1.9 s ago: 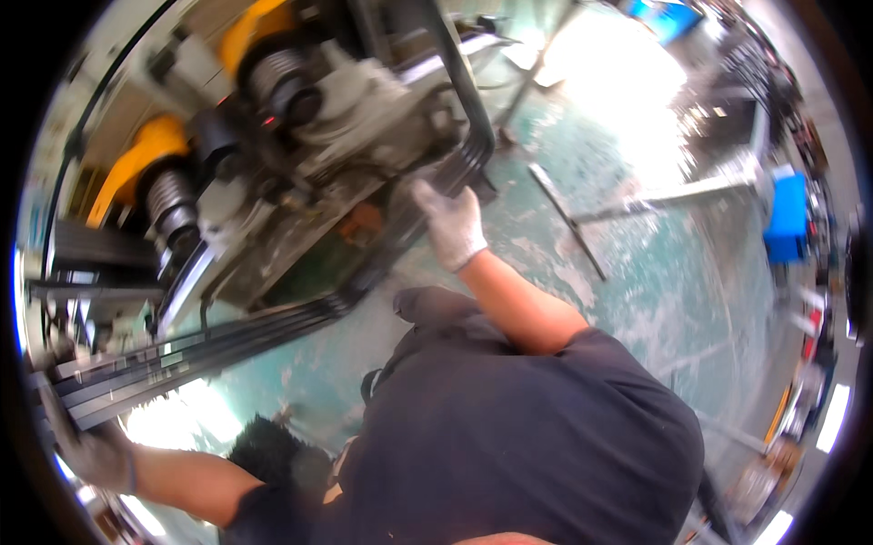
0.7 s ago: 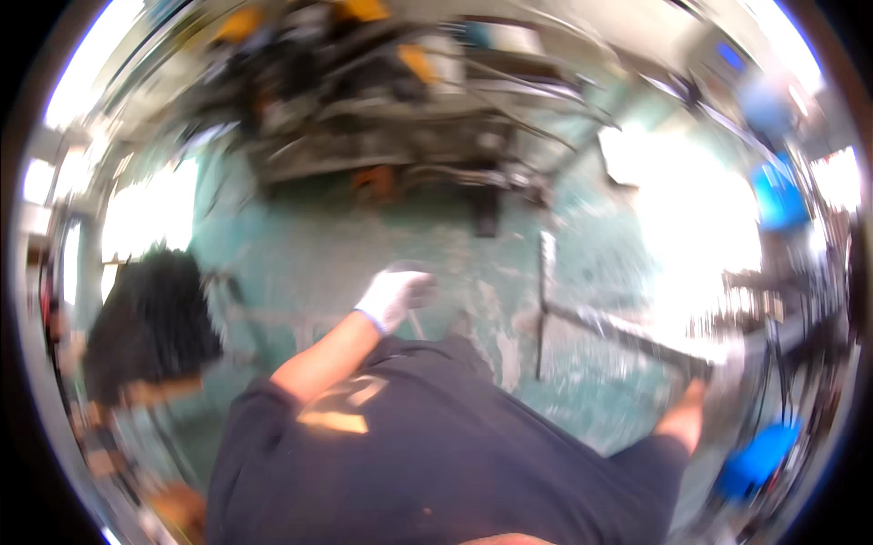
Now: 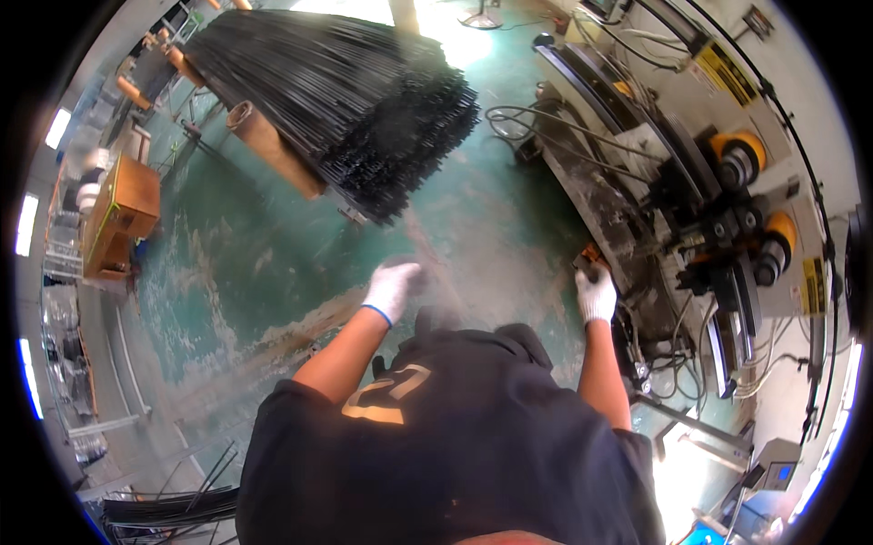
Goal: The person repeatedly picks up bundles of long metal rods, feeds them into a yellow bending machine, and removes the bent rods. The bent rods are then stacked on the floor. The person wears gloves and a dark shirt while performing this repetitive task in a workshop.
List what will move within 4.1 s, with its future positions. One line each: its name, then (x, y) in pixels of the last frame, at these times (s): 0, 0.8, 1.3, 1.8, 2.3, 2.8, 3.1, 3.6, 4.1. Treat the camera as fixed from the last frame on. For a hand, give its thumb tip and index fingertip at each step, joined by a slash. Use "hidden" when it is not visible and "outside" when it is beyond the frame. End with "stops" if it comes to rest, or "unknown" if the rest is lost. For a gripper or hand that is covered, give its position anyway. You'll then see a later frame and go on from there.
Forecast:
bundle of black metal rods: hidden hidden (320, 59) (317, 55) (318, 64) (371, 105) (435, 120) (641, 143) (686, 175)
left hand: (418, 267)/(418, 262) (312, 180)/(311, 178) (309, 137)/(310, 134) (300, 142)/(302, 139) (322, 83)/(334, 85) (359, 75)/(363, 74) (390, 29)/(396, 28) (555, 17)/(567, 20) (597, 53)/(606, 63)
right hand: (580, 275)/(593, 269) (347, 87)/(372, 59) (350, 85)/(364, 80) (353, 71)/(363, 73) (391, 122)/(420, 122) (562, 257)/(564, 257) (658, 370)/(661, 372) (708, 290)/(705, 283) (732, 267)/(735, 262)

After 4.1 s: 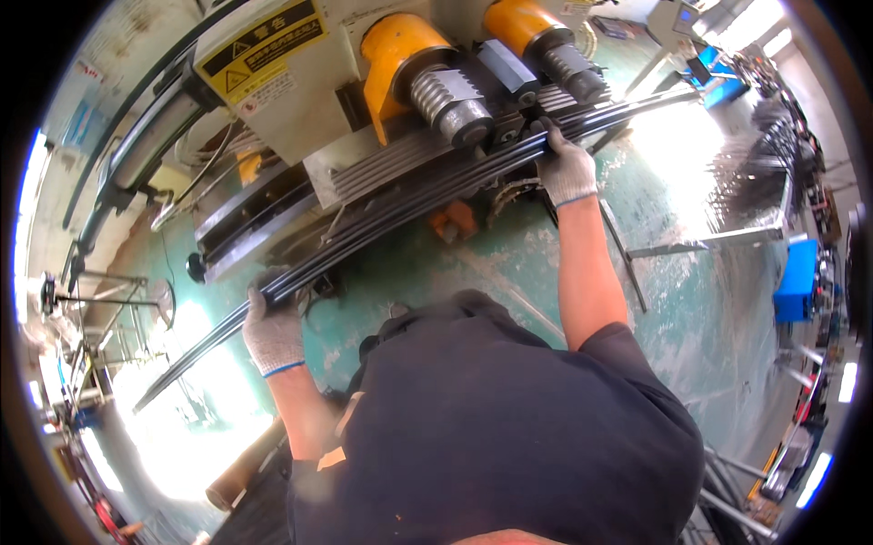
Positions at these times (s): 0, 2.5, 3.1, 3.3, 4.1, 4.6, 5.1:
bundle of black metal rods: (443, 188) (318, 190) (152, 298) (162, 279) (416, 146) stops
left hand: (247, 292)/(260, 275) (205, 283)/(215, 261) (131, 363)/(137, 351) (136, 360)/(142, 347) (285, 305)/(299, 292) (297, 269)/(310, 261) (263, 263)/(279, 245)
right hand: (556, 128)/(546, 116) (548, 181)/(539, 174) (542, 271)/(539, 268) (541, 270)/(535, 273) (520, 239)/(520, 244) (516, 241)/(519, 248) (535, 197)/(533, 195)

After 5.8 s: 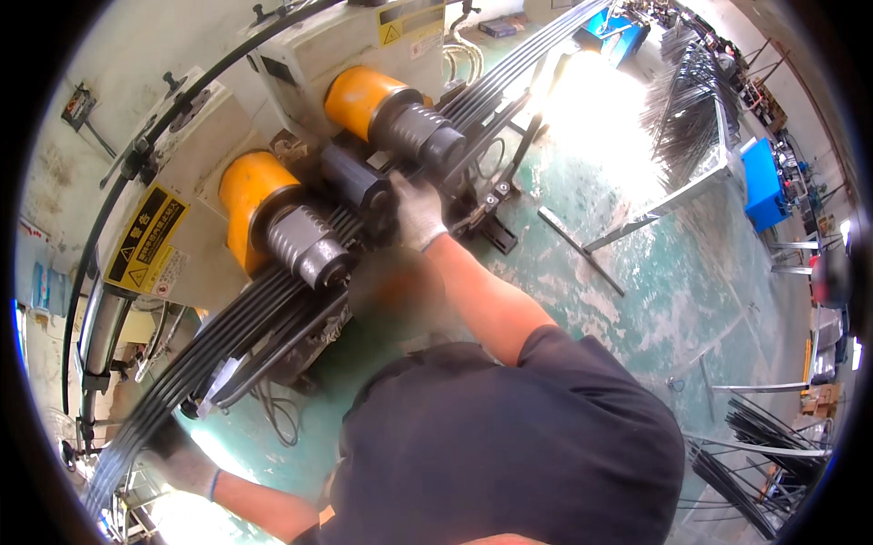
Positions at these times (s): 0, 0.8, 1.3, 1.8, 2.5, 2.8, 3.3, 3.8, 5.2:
bundle of black metal rods: (352, 225) (362, 218) (361, 223) (361, 223) (359, 223) (381, 214) (379, 217) (391, 209) (751, 175)
left hand: (143, 445)/(138, 407) (81, 185)/(82, 170) (136, 84)/(139, 98) (139, 86)/(144, 98) (131, 91)/(127, 82) (97, 124)/(105, 114) (95, 145)/(96, 132) (93, 158)/(96, 152) (605, 288)/(603, 285)
right hand: (395, 174)/(394, 174) (382, 170)/(385, 158) (380, 172)/(381, 162) (382, 171)/(381, 164) (381, 173)/(380, 164) (381, 182)/(380, 171) (381, 189)/(380, 185) (383, 184)/(380, 190) (734, 177)/(737, 180)

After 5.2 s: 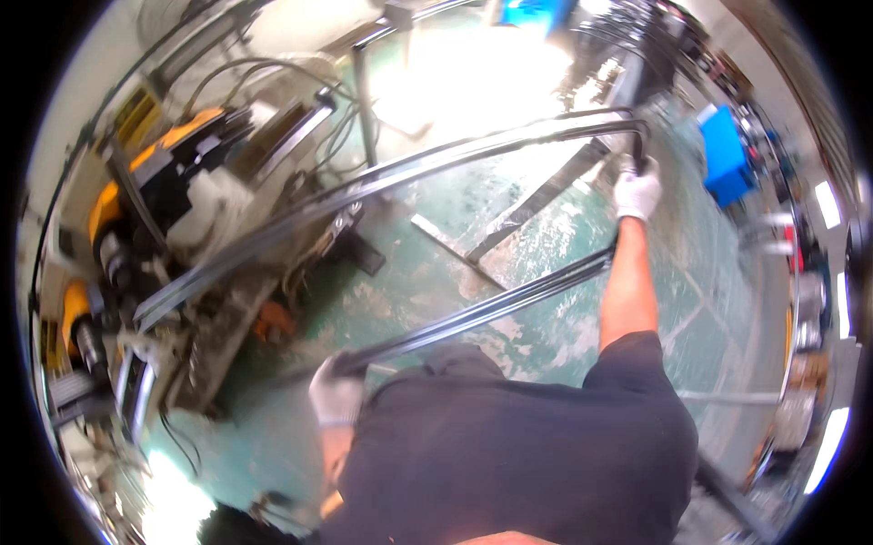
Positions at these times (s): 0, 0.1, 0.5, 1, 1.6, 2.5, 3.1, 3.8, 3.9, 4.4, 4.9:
bundle of black metal rods: (638, 153) (643, 144) (631, 106) hidden hidden hidden hidden hidden hidden hidden hidden
bundle of black metal rods: hidden hidden hidden hidden hidden outside outside outside (187, 521) (133, 427) (126, 359)
left hand: (339, 360)/(342, 354) (372, 346)/(376, 339) (362, 342)/(357, 338) (319, 470)/(317, 465) outside outside outside outside outside (111, 499)/(106, 487) (108, 424)/(110, 415)
right hand: (628, 158)/(639, 163) (636, 145)/(647, 145) (638, 101)/(644, 109) (445, 309)/(451, 294) outside outside outside/(238, 534) (267, 318)/(260, 308) (267, 291)/(267, 279) (187, 300)/(187, 297) (147, 268)/(149, 260)

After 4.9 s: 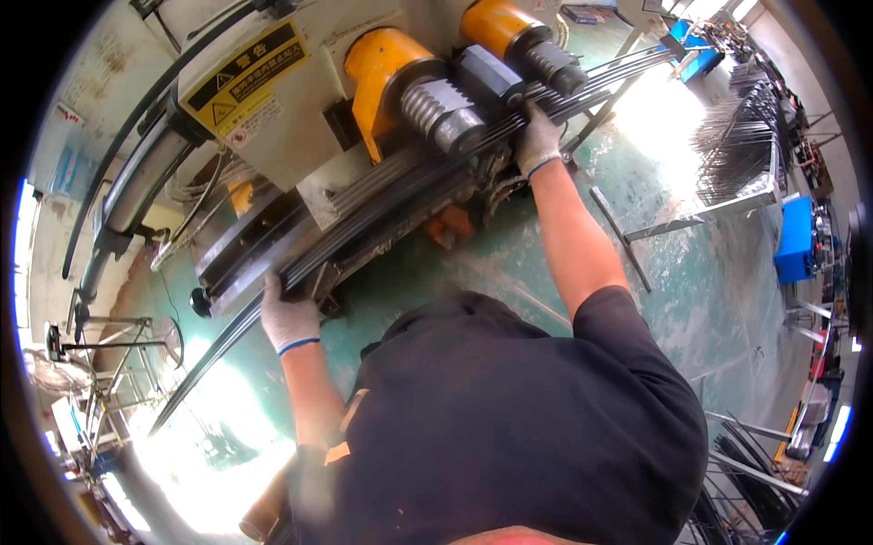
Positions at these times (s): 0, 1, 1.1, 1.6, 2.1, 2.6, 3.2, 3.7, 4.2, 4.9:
bundle of black metal rods: (423, 177) (407, 188) (408, 188) (421, 190) (333, 220) (234, 292) (244, 290) (269, 251) (408, 167) (408, 167)
left hand: (267, 274)/(279, 260) (228, 290)/(237, 269) (222, 298)/(230, 278) (281, 249)/(299, 237) (188, 364)/(191, 342) (152, 402)/(154, 398) (158, 399)/(152, 393) (150, 405)/(155, 388) (237, 386)/(248, 368) (305, 296)/(315, 288)
right hand: (529, 101)/(517, 96) (522, 99)/(507, 110) (517, 100)/(505, 111) (522, 137)/(526, 129) (532, 185)/(526, 187) (512, 248)/(513, 257) (512, 246)/(512, 255) (499, 252)/(498, 261) (494, 234)/(497, 241) (511, 242)/(516, 248)

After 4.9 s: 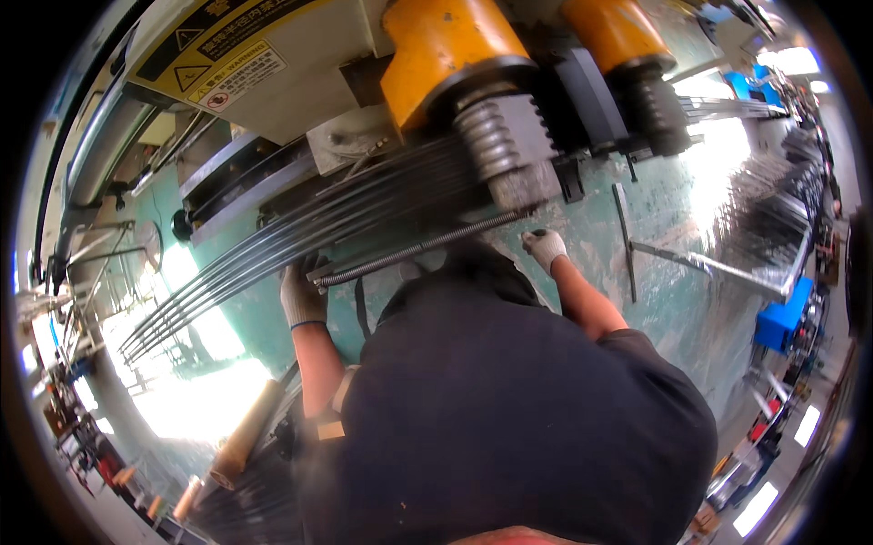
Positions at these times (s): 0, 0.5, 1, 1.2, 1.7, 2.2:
bundle of black metal rods: (436, 174) (436, 174) (534, 131) (542, 137) (571, 154) (563, 150)
left hand: (292, 260)/(304, 249) (245, 270)/(265, 249) (180, 303)/(186, 260) (99, 330)/(112, 281) unknown
right hand: (524, 235)/(527, 240) (538, 254)/(537, 257) (595, 155)/(587, 145) (590, 123)/(575, 114) (595, 98)/(591, 88) (595, 102)/(590, 89)

